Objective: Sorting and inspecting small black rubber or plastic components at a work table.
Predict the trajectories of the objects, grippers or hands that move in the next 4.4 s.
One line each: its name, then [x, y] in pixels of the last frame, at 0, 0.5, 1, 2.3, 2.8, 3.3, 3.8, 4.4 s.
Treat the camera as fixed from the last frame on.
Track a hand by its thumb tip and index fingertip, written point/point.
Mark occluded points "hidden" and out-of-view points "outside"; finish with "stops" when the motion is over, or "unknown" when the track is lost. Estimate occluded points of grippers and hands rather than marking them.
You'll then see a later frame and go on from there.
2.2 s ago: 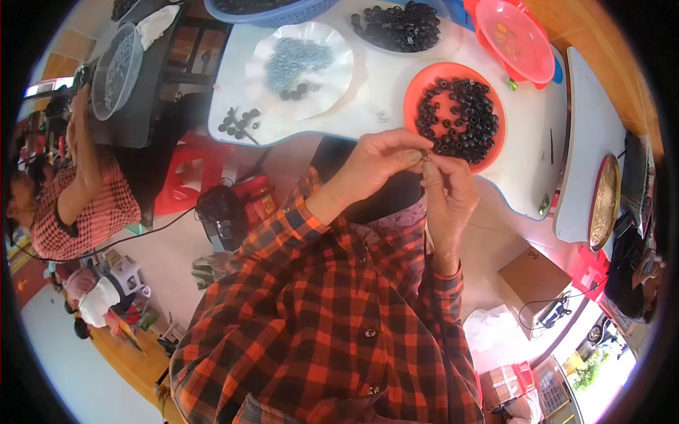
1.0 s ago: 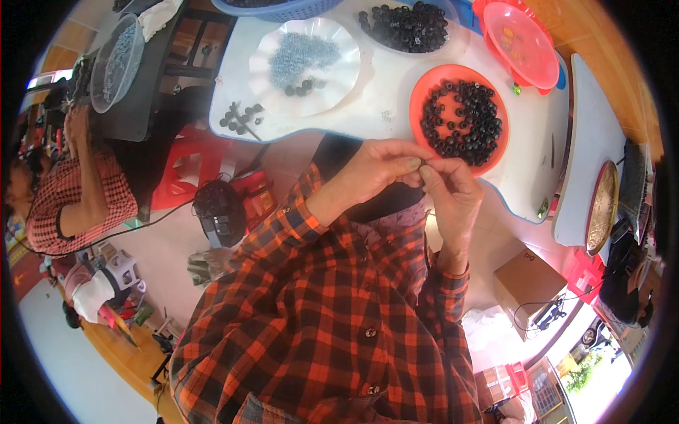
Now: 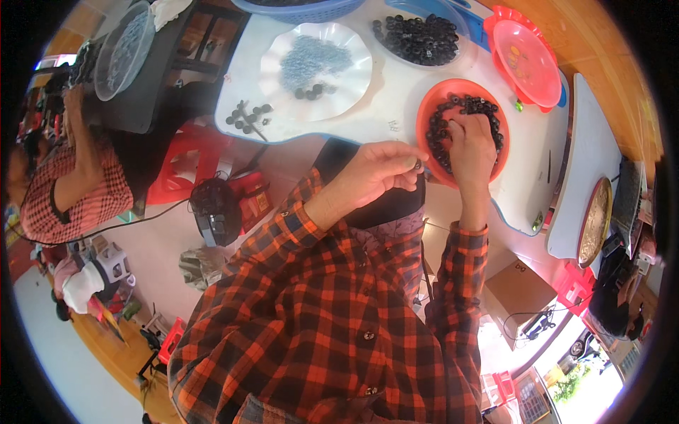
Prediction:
small black round component: [418, 164] [427, 160] [431, 163] [431, 165] [433, 165] [431, 167] [430, 171] hidden
small black round component: hidden [445, 162] [440, 165] [440, 167] [440, 168] [435, 169] [433, 172] hidden
left hand: [409, 159]/[424, 156] [417, 154]/[432, 150] [419, 155]/[435, 152] [420, 162]/[433, 153] stops
right hand: [456, 126]/[454, 119] [449, 165]/[446, 159] [442, 170]/[444, 163] [440, 175]/[444, 166] [440, 174]/[444, 167] [436, 175]/[440, 168] [434, 175]/[438, 170] [426, 174]/[427, 168]

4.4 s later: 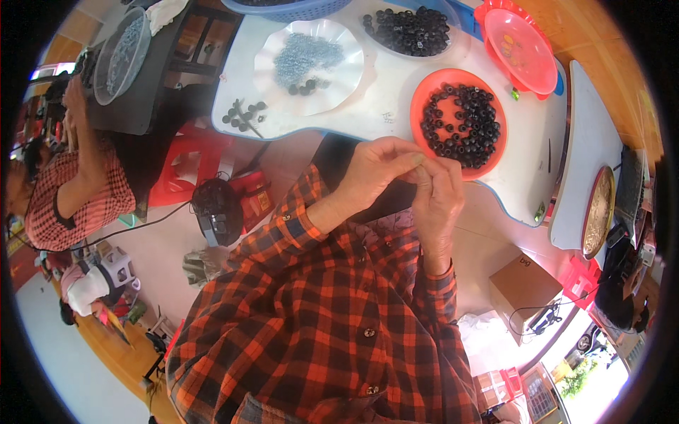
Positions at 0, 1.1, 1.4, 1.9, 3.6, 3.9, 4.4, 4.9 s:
small black round component: hidden [411, 148] [419, 161] [425, 171] hidden hidden hidden hidden
left hand: [414, 156]/[421, 153] [399, 139]/[412, 139] [406, 150]/[415, 154] [411, 159]/[421, 161] outside [382, 122]/[384, 118] [384, 128]/[384, 122] [418, 159]/[418, 165]
right hand: [422, 165]/[423, 158] [429, 165]/[431, 154] [425, 169]/[427, 159] [429, 177]/[430, 168] [418, 174]/[417, 166] [414, 173]/[413, 165] [413, 176]/[412, 166] [423, 171]/[427, 159]

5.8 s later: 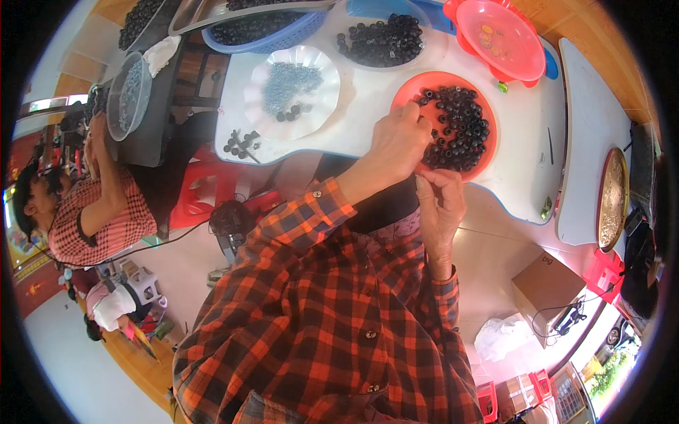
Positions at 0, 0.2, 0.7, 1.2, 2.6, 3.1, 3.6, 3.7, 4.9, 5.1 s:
small black round component: hidden hidden [421, 143] [416, 155] [411, 171] stops
left hand: [428, 139]/[421, 131] [430, 137]/[422, 129] [412, 134]/[426, 136] [404, 144]/[419, 149] [402, 163]/[415, 166] [404, 167]/[415, 167] [400, 165]/[411, 164] stops

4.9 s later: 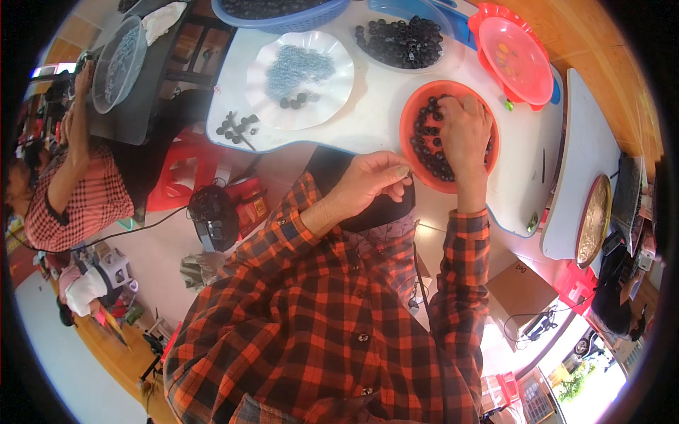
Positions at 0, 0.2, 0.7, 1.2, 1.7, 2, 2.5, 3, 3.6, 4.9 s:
small black round component: hidden hidden hidden [422, 159] [424, 159] [425, 164] [422, 166] [418, 171] [414, 178] [405, 172]
left hand: [401, 167]/[410, 167] [402, 167]/[411, 167] [401, 164]/[411, 163] [404, 155]/[418, 149] [405, 157]/[419, 152] [402, 154]/[418, 153] [406, 158]/[420, 157] [405, 163]/[418, 159] [406, 171]/[417, 168] [393, 159]/[414, 160]
right hand: [449, 113]/[444, 102] [443, 111]/[441, 101] [445, 123]/[444, 116] [428, 165]/[428, 158] [428, 164]/[429, 158] [428, 168]/[430, 166] [426, 170]/[429, 167] [420, 174]/[426, 170] [413, 183]/[420, 176] [418, 187]/[422, 177]

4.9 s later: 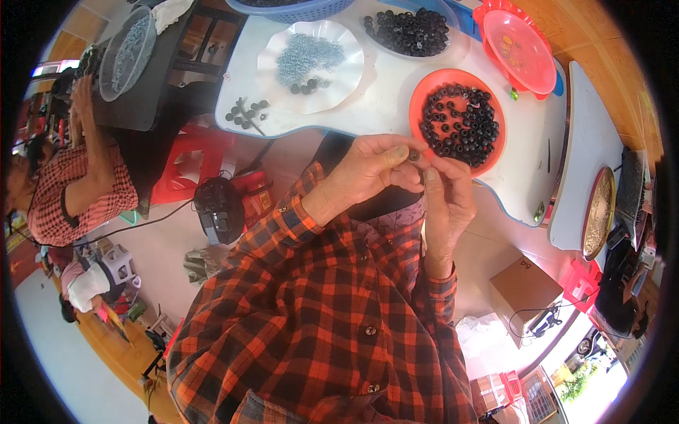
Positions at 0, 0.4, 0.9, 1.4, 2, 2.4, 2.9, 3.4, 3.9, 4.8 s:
small black round component: [413, 155] [419, 156] [422, 159] [424, 161] [427, 166] [428, 169] [431, 170] [433, 176] [431, 180] [426, 184]
small black round component: [415, 156] [420, 158] [423, 161] [425, 163] [427, 168] [429, 172] [440, 175] [438, 179] [434, 183] [427, 185]
left hand: [403, 143]/[424, 144] [413, 148]/[429, 145] [416, 152]/[433, 151] [415, 154]/[431, 151] [417, 160]/[428, 158] [418, 162]/[429, 158] [421, 162]/[434, 160] [422, 170]/[435, 166] [422, 173]/[435, 169] [420, 179]/[430, 173]
right hand: [428, 171]/[432, 161] [422, 165]/[428, 151] [422, 168]/[431, 158] [419, 170]/[430, 158] [425, 173]/[433, 160] [430, 177]/[435, 165] [439, 180]/[444, 169] [436, 184]/[442, 173] [435, 186]/[441, 178] [426, 190]/[426, 180]

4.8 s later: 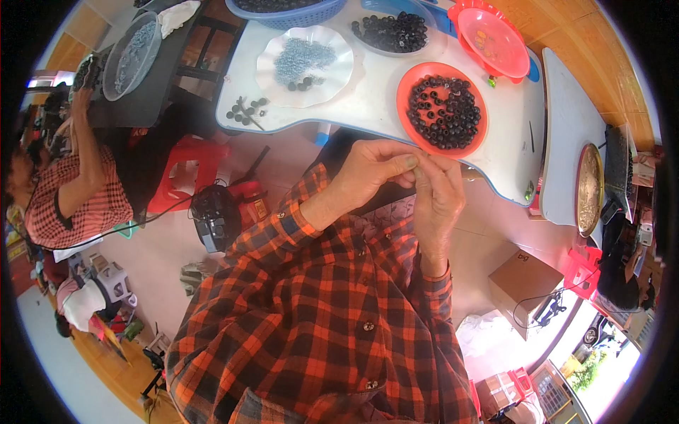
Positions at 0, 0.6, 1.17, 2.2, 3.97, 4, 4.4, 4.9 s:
left hand: [411, 158]/[420, 153] [406, 156]/[421, 147] [404, 153]/[422, 148] [383, 130]/[397, 136] [350, 49]/[361, 53] [342, 33]/[353, 37] outside [411, 89]/[414, 84]
right hand: [418, 167]/[417, 156] [429, 170]/[440, 148] [429, 168]/[440, 147] [486, 91]/[487, 80] [497, 181]/[499, 178] [493, 178]/[495, 176] [467, 166]/[469, 160] [453, 152]/[455, 147]

